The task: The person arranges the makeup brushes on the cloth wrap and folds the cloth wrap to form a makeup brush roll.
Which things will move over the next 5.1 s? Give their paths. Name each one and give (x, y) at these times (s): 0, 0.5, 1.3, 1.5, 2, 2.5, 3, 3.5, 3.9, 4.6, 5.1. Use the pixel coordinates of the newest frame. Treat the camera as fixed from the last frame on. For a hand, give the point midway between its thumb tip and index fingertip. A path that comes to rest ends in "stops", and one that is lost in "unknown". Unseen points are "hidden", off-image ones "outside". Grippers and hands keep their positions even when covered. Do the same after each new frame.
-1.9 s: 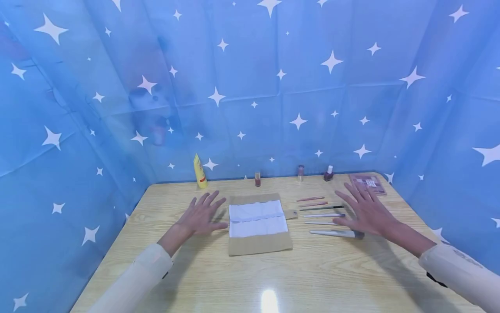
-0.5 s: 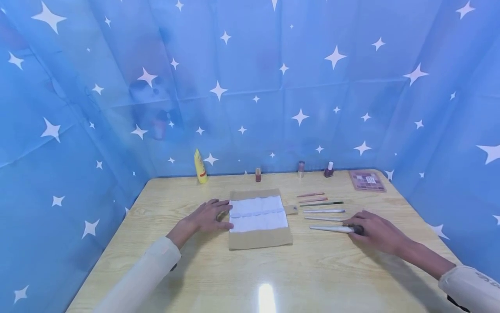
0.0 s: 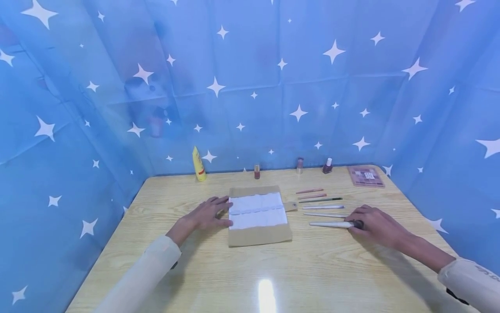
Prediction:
large white powder brush: (337, 224) (343, 215) (320, 194) (308, 195) (282, 187) (258, 186) (243, 186) (237, 189) (236, 195) (236, 205) (236, 216)
right hand: (355, 226) (356, 214) (330, 181) (317, 178) (292, 173) (265, 172) (250, 171) (244, 175) (243, 181) (243, 192) (243, 205)

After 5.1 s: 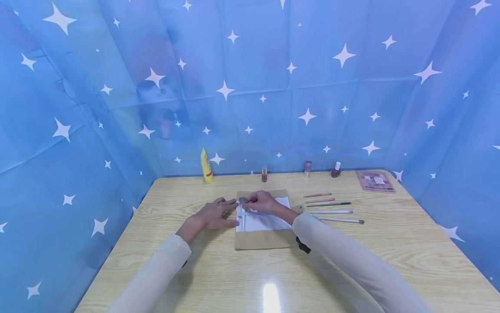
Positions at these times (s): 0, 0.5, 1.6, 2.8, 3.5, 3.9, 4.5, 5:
slim white brush with dark bristles: (340, 220) (340, 220) (340, 220) (340, 220) (342, 225) (343, 222) (355, 204) (328, 198)
right hand: (250, 207) (251, 212) (289, 202) (353, 211) (361, 223) (365, 219) (360, 188) (334, 172)

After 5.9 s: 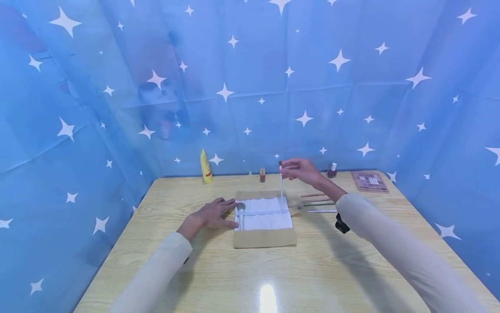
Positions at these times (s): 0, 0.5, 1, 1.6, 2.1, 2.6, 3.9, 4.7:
slim white brush with dark bristles: (281, 185) (264, 185) (254, 187) (252, 197) (251, 204) (252, 215) (251, 220) (251, 220)
right hand: (288, 168) (271, 168) (261, 172) (257, 181) (258, 190) (258, 202) (266, 208) (301, 199)

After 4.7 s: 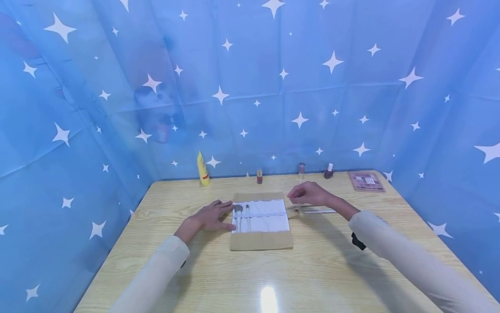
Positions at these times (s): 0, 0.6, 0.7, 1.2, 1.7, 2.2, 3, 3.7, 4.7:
slim white brush with pale tip: (323, 212) (323, 212) (323, 212) (323, 212) (323, 210) (326, 214) (318, 205) (297, 200) (265, 193)
right hand: (297, 199) (319, 201) (324, 202) (338, 208) (346, 212) (349, 214) (337, 194) (309, 183) (273, 178)

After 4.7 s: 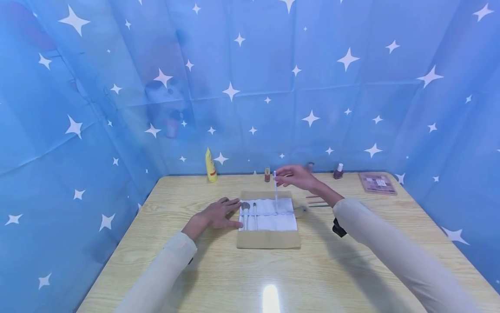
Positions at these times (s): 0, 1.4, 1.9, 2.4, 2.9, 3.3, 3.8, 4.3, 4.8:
slim white brush with pale tip: (276, 192) (266, 201) (268, 210) (269, 218) (269, 218) (268, 221) stops
right hand: (282, 177) (272, 188) (274, 196) (276, 205) (275, 208) (275, 209) (278, 210) (292, 206) (315, 199)

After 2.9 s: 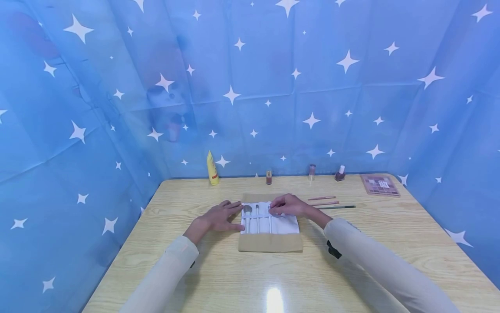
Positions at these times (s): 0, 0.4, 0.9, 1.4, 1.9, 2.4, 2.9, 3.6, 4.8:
right hand: (277, 211) (277, 211) (279, 212) (293, 208) (316, 201) (339, 196) (351, 198) (355, 207) (354, 193)

